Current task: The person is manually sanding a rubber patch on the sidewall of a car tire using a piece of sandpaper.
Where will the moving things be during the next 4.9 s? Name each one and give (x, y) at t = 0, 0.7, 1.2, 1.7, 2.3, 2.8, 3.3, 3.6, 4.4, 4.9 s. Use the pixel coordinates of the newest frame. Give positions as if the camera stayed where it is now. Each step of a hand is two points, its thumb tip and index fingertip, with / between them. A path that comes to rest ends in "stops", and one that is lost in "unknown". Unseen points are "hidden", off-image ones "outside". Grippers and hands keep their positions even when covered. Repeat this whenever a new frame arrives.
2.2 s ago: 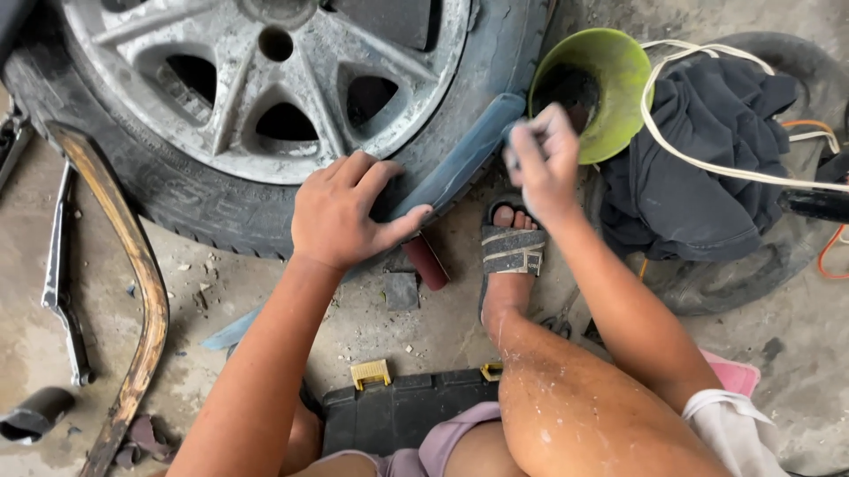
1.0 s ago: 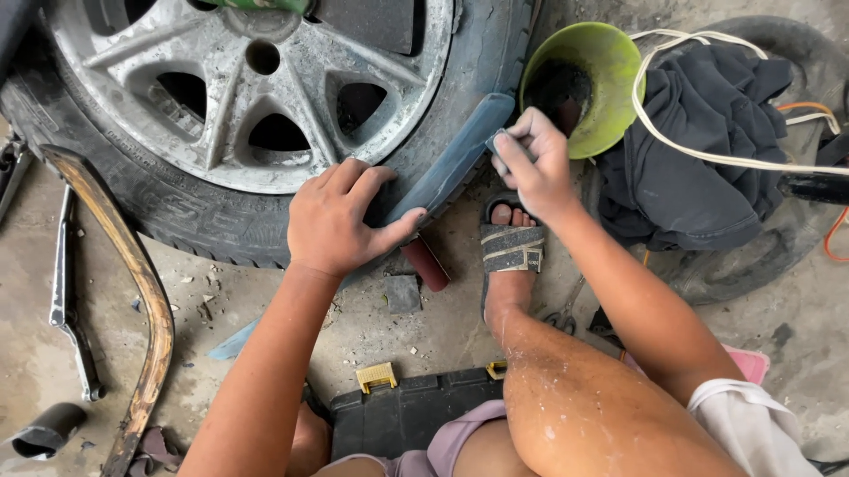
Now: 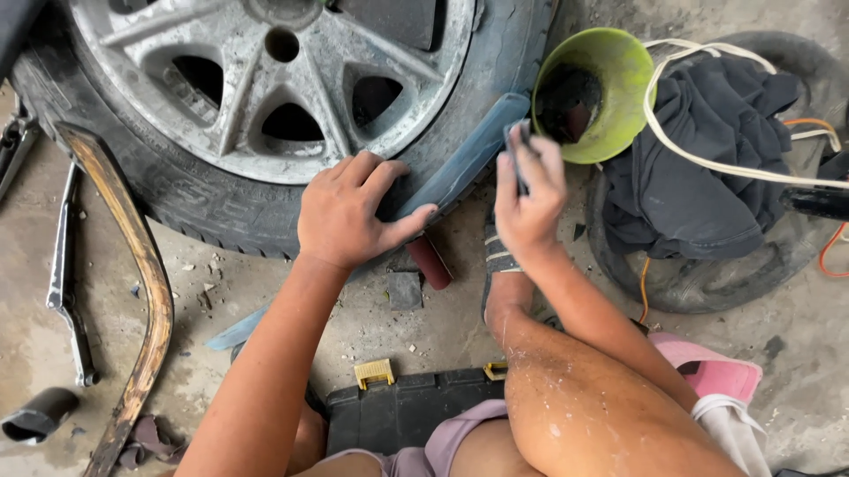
long blue-grey trim strip: (447, 176) (450, 175) (478, 157) (435, 163) (431, 164) (434, 164) stops
folded piece of sandpaper: (519, 140) (505, 158) (538, 147) (523, 147) (507, 144) (486, 146) (476, 160) (475, 159) (505, 126) (493, 131)
left hand: (428, 204)/(403, 172) (426, 205)/(403, 173) (458, 197)/(484, 140) (416, 196)/(427, 137) (434, 181)/(432, 135) (425, 158)/(433, 132) stops
right hand: (507, 153)/(502, 134) (505, 165)/(504, 143) (536, 151)/(530, 128) (523, 150)/(521, 126) (499, 147)/(494, 122) (473, 157)/(470, 139) (463, 168)/(459, 151) (464, 169)/(462, 152) (490, 129)/(493, 120) (478, 136)/(483, 126)

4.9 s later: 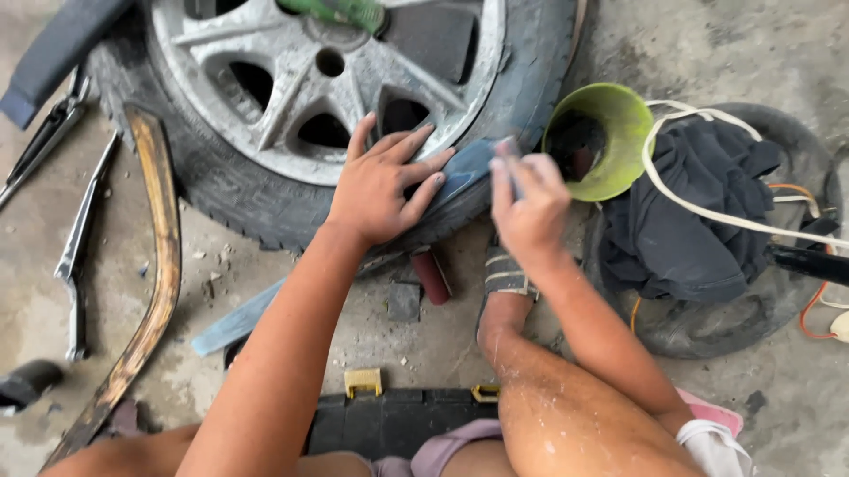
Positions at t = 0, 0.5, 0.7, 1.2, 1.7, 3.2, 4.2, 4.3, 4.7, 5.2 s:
folded piece of sandpaper: (509, 159) (508, 166) (509, 168) (515, 164) (489, 185) (503, 177) (513, 170) (482, 190) (511, 159) (507, 159)
right hand: (495, 161)/(501, 154) (497, 170)/(498, 157) (496, 167)/(499, 161) (501, 164)/(504, 160) (480, 185)/(479, 190) (489, 174)/(490, 186) (501, 172)/(501, 165) (474, 191)/(472, 191) (497, 161)/(500, 159) (493, 160)/(493, 153)

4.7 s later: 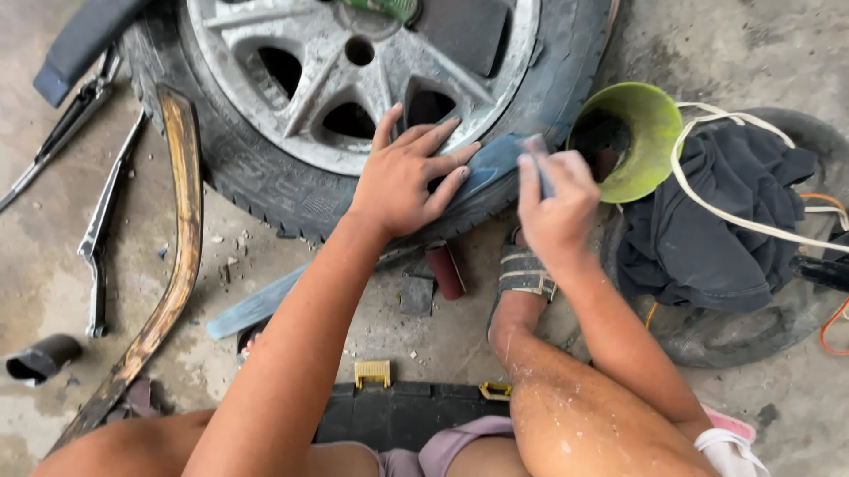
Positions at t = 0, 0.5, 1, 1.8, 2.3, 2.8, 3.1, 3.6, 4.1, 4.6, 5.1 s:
long blue-grey trim strip: (478, 171) (477, 171) (477, 171) (478, 173) (477, 171) (478, 172) (456, 186) (448, 182) (453, 180) (442, 184) (462, 178)
folded piece of sandpaper: (537, 156) (533, 156) (537, 160) (541, 163) (523, 176) (510, 172) (493, 179) (482, 171) (495, 152) (465, 171) (566, 132)
left hand: (466, 170)/(475, 149) (468, 169)/(477, 149) (468, 170)/(477, 148) (468, 171)/(477, 149) (467, 169)/(475, 148) (468, 172)/(477, 150) (471, 203)/(477, 147) (470, 203)/(470, 125) (469, 202)/(463, 105) (465, 204)/(454, 104) (469, 202)/(453, 102)
right hand: (523, 158)/(526, 156) (519, 156)/(519, 149) (523, 159)/(525, 153) (530, 164)/(528, 173) (513, 179)/(508, 172) (499, 178)/(499, 172) (477, 188)/(478, 176) (468, 181)/(471, 168) (483, 161)/(487, 154) (457, 171)/(468, 174) (548, 126)/(550, 127)

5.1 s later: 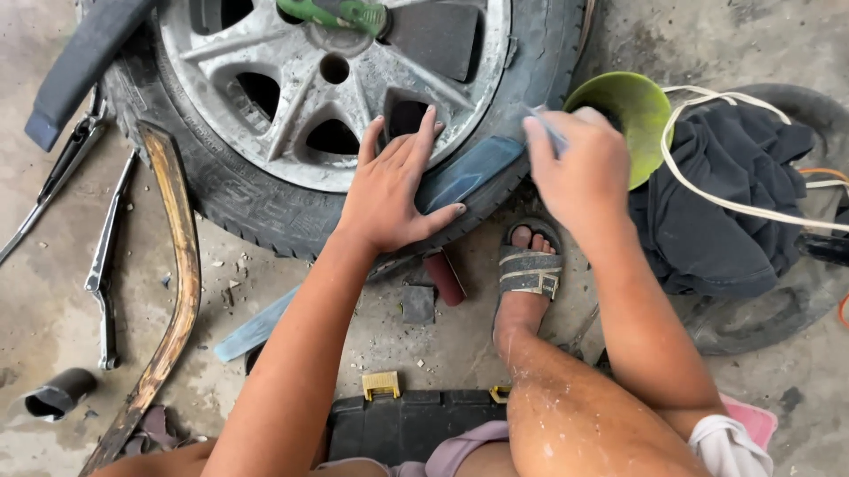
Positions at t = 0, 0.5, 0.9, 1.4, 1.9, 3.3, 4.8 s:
long blue-grey trim strip: (448, 184) (449, 182) (453, 183) (424, 205) (435, 212) (444, 218) (446, 222)
folded piece of sandpaper: (548, 130) (566, 166) (554, 178) (556, 170) (519, 189) (503, 200) (492, 195)
left hand: (459, 207)/(431, 111) (459, 207)/(458, 126) (459, 204)/(467, 147) (413, 234)/(415, 185) (439, 232)/(435, 189) (447, 234)/(445, 191) (443, 238)/(449, 191)
right hand: (529, 126)/(532, 126) (578, 145)/(557, 149) (567, 155)/(544, 161) (546, 173)/(546, 151) (525, 198)/(514, 181) (484, 223)/(485, 189) (480, 209)/(469, 187)

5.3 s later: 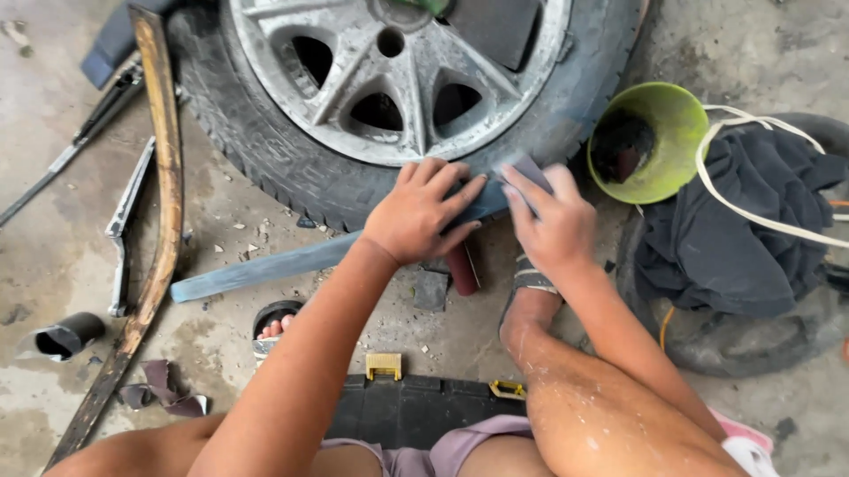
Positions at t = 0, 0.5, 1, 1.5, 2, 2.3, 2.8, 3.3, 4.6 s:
folded piece of sandpaper: (527, 178) (534, 191) (523, 178) (534, 197) (527, 185) (533, 200) (568, 189) (530, 188) (540, 202)
left hand: (474, 222)/(484, 178) (474, 227)/(486, 181) (475, 222)/(487, 179) (473, 229)/(487, 186) (475, 226)/(490, 181) (476, 228)/(489, 185) (475, 226)/(489, 184) (478, 230)/(484, 195) (478, 232)/(484, 196)
right hand: (509, 190)/(503, 168) (522, 207)/(516, 186) (510, 186)/(504, 168) (523, 212)/(514, 191) (512, 194)/(505, 173) (521, 215)/(514, 195) (569, 196)/(556, 175) (518, 204)/(507, 187) (534, 215)/(518, 195)

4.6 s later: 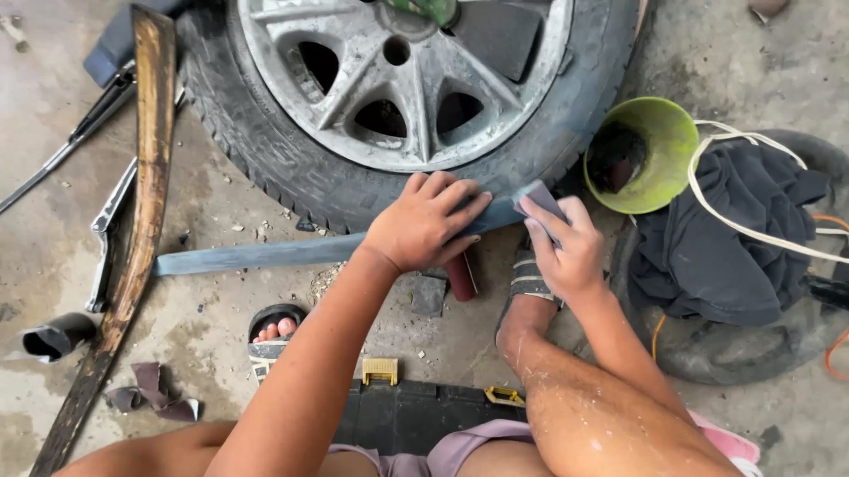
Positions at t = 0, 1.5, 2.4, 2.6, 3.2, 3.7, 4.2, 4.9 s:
folded piece of sandpaper: (540, 207) (542, 206) (532, 207) (532, 198) (543, 205) (516, 186) (549, 215) (558, 223)
right hand: (533, 219)/(519, 199) (529, 220)/(522, 197) (520, 225)/(512, 202) (517, 214)/(509, 191) (534, 218)/(522, 199) (504, 202)/(493, 189) (545, 231)/(532, 222) (580, 215)/(554, 206)

